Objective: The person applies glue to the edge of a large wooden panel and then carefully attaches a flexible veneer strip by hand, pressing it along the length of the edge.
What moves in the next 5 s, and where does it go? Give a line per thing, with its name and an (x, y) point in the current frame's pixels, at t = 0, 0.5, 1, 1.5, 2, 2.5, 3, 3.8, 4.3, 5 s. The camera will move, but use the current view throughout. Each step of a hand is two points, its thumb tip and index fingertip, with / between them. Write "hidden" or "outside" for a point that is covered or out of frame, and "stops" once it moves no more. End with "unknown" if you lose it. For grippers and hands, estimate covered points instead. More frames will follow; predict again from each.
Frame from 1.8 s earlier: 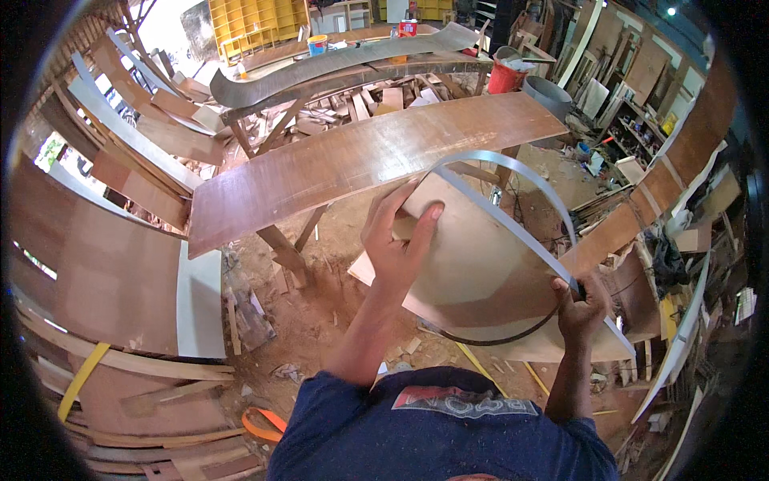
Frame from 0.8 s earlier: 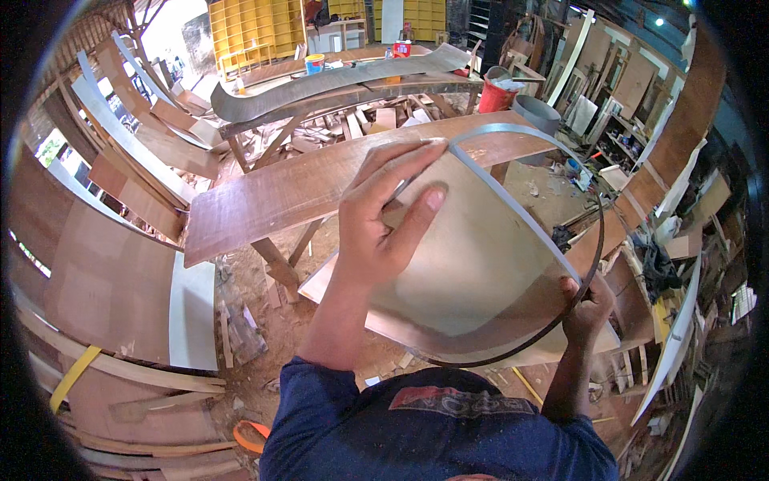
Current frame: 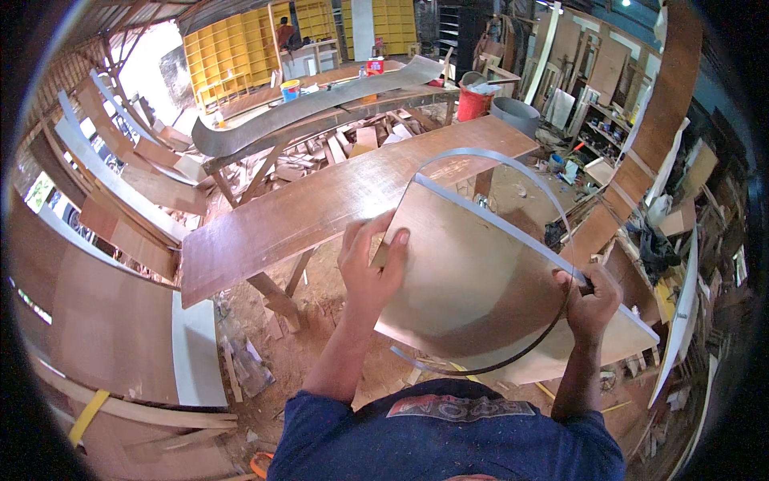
large wooden panel with white face and hinges: (487, 289) (516, 288) (536, 309) (487, 293) (412, 312) (415, 248) (440, 203) (504, 157) (568, 148) (582, 125)
flexible grey edging strip: (547, 192) (584, 195) (607, 216) (610, 206) (436, 248) (407, 215) (427, 184) (476, 140) (595, 141) (609, 121)
left hand: (401, 233)/(388, 217) (406, 285)/(404, 272) (413, 322)/(414, 313) (326, 297)/(348, 297) (277, 349)/(288, 347) (322, 298)/(330, 300) (379, 249)/(387, 252) (457, 198)/(463, 208) (515, 183)/(517, 196) (537, 147)/(543, 157)
right hand: (560, 270)/(583, 282) (597, 280)/(612, 283) (610, 301)/(629, 309) (585, 299)/(595, 316) (476, 271)/(496, 268) (463, 191)/(480, 183) (459, 136)/(478, 135) (525, 100)/(531, 108) (599, 104)/(600, 107) (620, 96)/(622, 99)

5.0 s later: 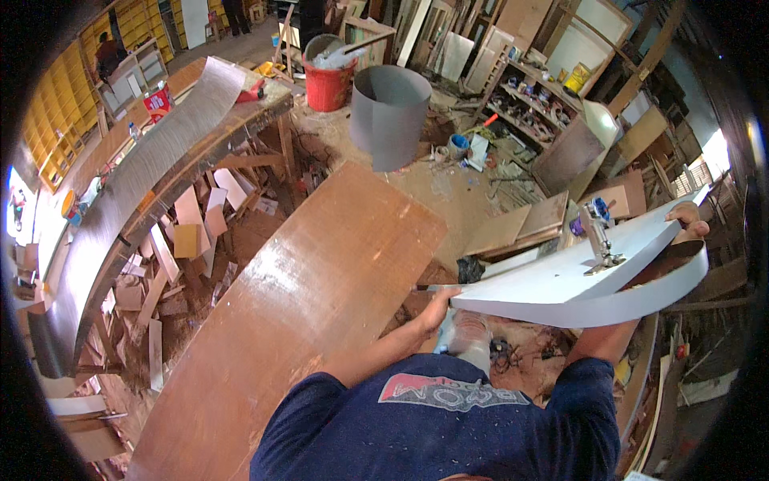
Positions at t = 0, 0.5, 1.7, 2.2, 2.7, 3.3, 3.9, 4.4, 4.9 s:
large wooden panel with white face and hinges: (571, 267) (565, 197) (437, 73) (379, 58) outside outside outside outside (198, 25)
flexible grey edging strip: (637, 301) (564, 180) (405, 63) (366, 63) (424, 11) (405, 17) outside (270, 6) (259, 23)
left hand: (455, 290)/(466, 296) (478, 224)/(489, 225) (402, 139)/(407, 137) (374, 128)/(375, 127) (337, 44)/(335, 45) (277, 11)/(257, 20) (250, 37)/(233, 46) (257, 51)/(243, 63) (244, 75)/(235, 81)
right hand: (677, 225)/(672, 218) (630, 130)/(617, 138) (457, 2)/(466, 13) outside/(410, 0) outside outside outside outside (230, 3)/(224, 7)

